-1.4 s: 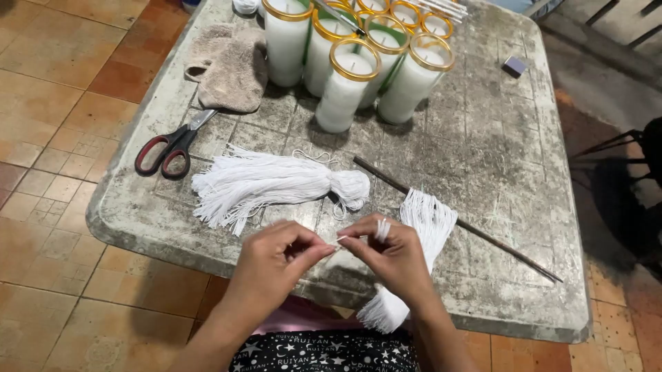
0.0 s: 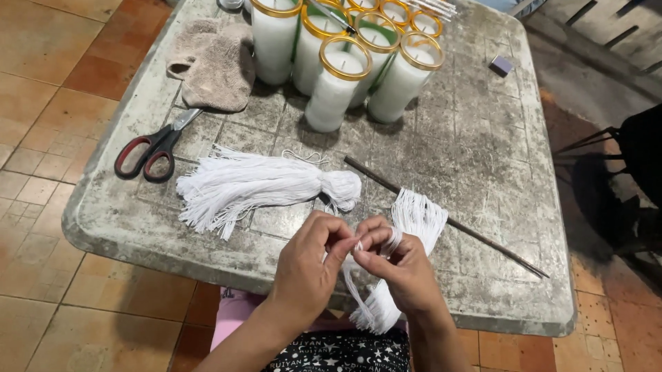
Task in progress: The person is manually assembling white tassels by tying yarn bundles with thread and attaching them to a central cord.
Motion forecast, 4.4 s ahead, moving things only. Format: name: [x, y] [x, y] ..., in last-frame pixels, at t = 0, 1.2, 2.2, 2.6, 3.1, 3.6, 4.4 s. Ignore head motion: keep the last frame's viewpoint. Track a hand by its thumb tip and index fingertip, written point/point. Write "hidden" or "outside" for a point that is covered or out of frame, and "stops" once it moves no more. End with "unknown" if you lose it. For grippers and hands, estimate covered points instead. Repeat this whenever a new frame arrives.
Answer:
looped bunch of white strands: [391, 240] [379, 238] [382, 247] [384, 233] [386, 238] [382, 239] [380, 253]
left hand: [354, 240]/[346, 238] [343, 243]/[344, 243] [323, 234]/[326, 234] [345, 241]/[344, 242] [348, 253]/[347, 247] [340, 249]/[342, 253] [346, 248]/[348, 243]
right hand: [358, 257]/[358, 250] [359, 242]/[358, 253] [354, 254]/[356, 259] [348, 258]/[348, 235] [360, 241]/[361, 245] [348, 256]/[352, 254] [347, 267]/[353, 257]

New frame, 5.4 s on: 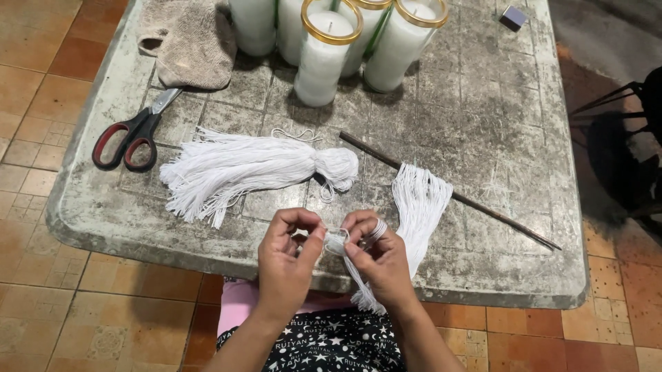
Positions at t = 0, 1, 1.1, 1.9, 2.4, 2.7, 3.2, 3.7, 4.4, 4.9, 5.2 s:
looped bunch of white strands: [376, 230] [381, 229] [367, 236] [375, 251] [389, 240] [374, 184] [366, 183] [414, 291] [460, 198] [336, 226] [324, 224]
thin white thread: hidden hidden hidden hidden hidden hidden hidden [351, 229] [359, 215] [302, 227] [287, 222]
left hand: [321, 233]/[318, 225] [338, 242]/[338, 230] [343, 240]/[342, 226] [336, 261]/[323, 238] [307, 257]/[305, 278] [323, 168]/[322, 165] [323, 170]/[329, 165] [321, 174]/[328, 163] [299, 227]/[309, 216] [280, 224]/[275, 221] [261, 216]/[259, 214]
right hand: [345, 244]/[349, 245] [363, 238]/[366, 245] [359, 249]/[357, 254] [420, 206]/[386, 214] [510, 192]/[492, 202] [343, 197]/[348, 191] [341, 187]/[347, 186] [459, 316]/[468, 323] [423, 209]/[431, 205] [311, 246]/[318, 233] [301, 237]/[304, 213]

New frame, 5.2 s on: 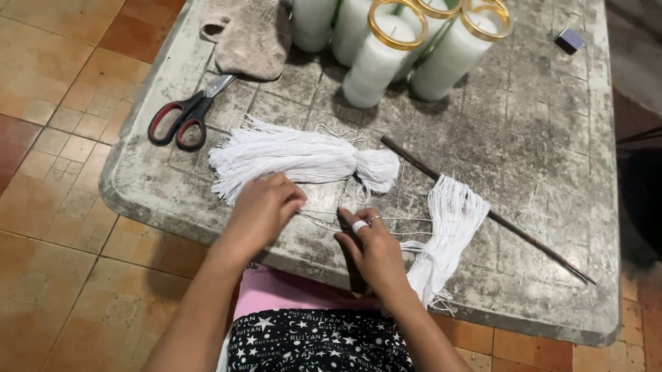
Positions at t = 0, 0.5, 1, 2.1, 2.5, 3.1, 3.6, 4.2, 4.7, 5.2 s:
looped bunch of white strands: [359, 226] [353, 222] [511, 224] [473, 260] [461, 241] [443, 238] [421, 231] [432, 240] [422, 241] [428, 255]
thin white thread: [323, 220] [329, 221] [397, 215] [380, 264] [369, 244] [409, 235] [393, 238] [385, 236] [389, 246] hidden
left hand: [299, 210]/[297, 209] [320, 229]/[312, 226] [350, 225]/[360, 236] [394, 264]/[395, 252] [409, 292]/[407, 294] [401, 242]/[408, 230] [386, 236]/[386, 238] [370, 225]/[372, 232] [386, 249]/[382, 241] [407, 268]/[406, 276]
right hand: [335, 237]/[340, 213] [322, 235]/[325, 217] [473, 199]/[481, 213] [412, 272]/[417, 260] [418, 234]/[418, 230] [411, 242]/[410, 243] [405, 235]/[400, 242] [404, 246]/[403, 246] [394, 260]/[388, 259] [411, 242]/[415, 202]

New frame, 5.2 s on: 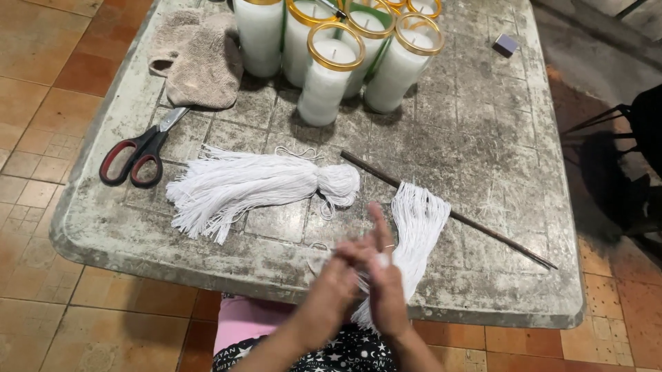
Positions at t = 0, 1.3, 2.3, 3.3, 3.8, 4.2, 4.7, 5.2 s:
looped bunch of white strands: [381, 261] [384, 171] [464, 217] [331, 222] [328, 220] [346, 240] [345, 248] [345, 250]
thin white thread: hidden [341, 179] [375, 235] [295, 231] [294, 232] [297, 245] [319, 250] [316, 251]
left hand: [363, 278]/[364, 285] [318, 185]/[320, 183] [338, 236]/[357, 226] [279, 233]/[271, 234] [283, 233]/[275, 233] [285, 235]/[287, 233] [317, 250]/[316, 254] [305, 238]/[308, 237]
right hand: [362, 252]/[365, 211] [354, 178]/[357, 179] [421, 219]/[422, 213] [308, 236]/[316, 236] [304, 242]/[310, 231] [311, 253]/[314, 251] [320, 259]/[315, 257] [316, 261]/[316, 259]

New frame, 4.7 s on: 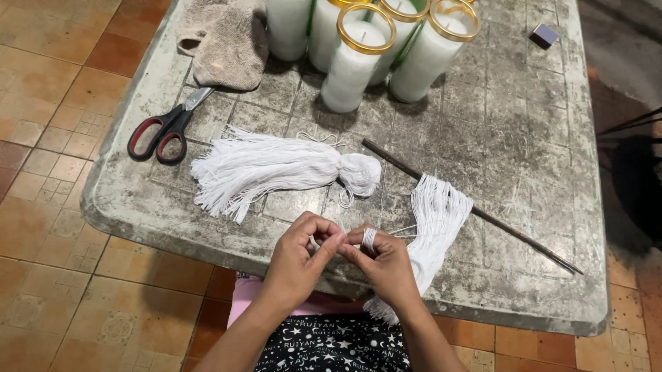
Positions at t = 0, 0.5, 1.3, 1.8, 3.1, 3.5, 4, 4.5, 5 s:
looped bunch of white strands: [368, 239] [368, 240] [436, 214] [401, 228] [407, 233] [390, 228] [394, 230] [390, 233] [397, 236]
thin white thread: [342, 239] [339, 239] [375, 227] [363, 246] [378, 235] [368, 239] [367, 247] [359, 238] [358, 239]
left hand: [340, 239]/[339, 242] [330, 225]/[332, 225] [329, 230]/[332, 224] [365, 256]/[366, 258] [370, 240]/[376, 232] [360, 237]/[363, 226] [366, 242]/[365, 239] [353, 232]/[348, 229] [341, 229]/[333, 218]
right hand: [342, 248]/[338, 246] [338, 249]/[339, 247] [398, 224]/[405, 211] [358, 241]/[355, 236] [381, 240]/[379, 243] [376, 231]/[367, 239] [375, 235]/[369, 244] [369, 241]/[363, 243] [375, 247]/[376, 249]

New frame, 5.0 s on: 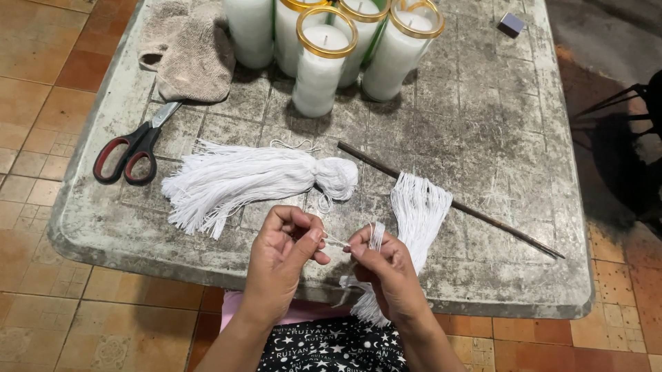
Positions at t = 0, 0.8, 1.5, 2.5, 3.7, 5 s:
looped bunch of white strands: [376, 237] [339, 257] [416, 228] [388, 190] [447, 207] [381, 220]
thin white thread: [336, 243] [324, 251] hidden hidden hidden hidden
thin white thread: hidden hidden hidden [346, 186] [338, 222] [337, 232]
left hand: [318, 235]/[309, 224] [319, 252]/[318, 242] [330, 248]/[323, 266] [324, 185]/[332, 167] [241, 227]/[240, 217] [308, 238]/[313, 233]
right hand: [355, 249]/[356, 251] [323, 266]/[319, 276] [493, 183]/[473, 177] [354, 201]/[357, 195] [403, 218]/[418, 216] [343, 237]/[347, 224]

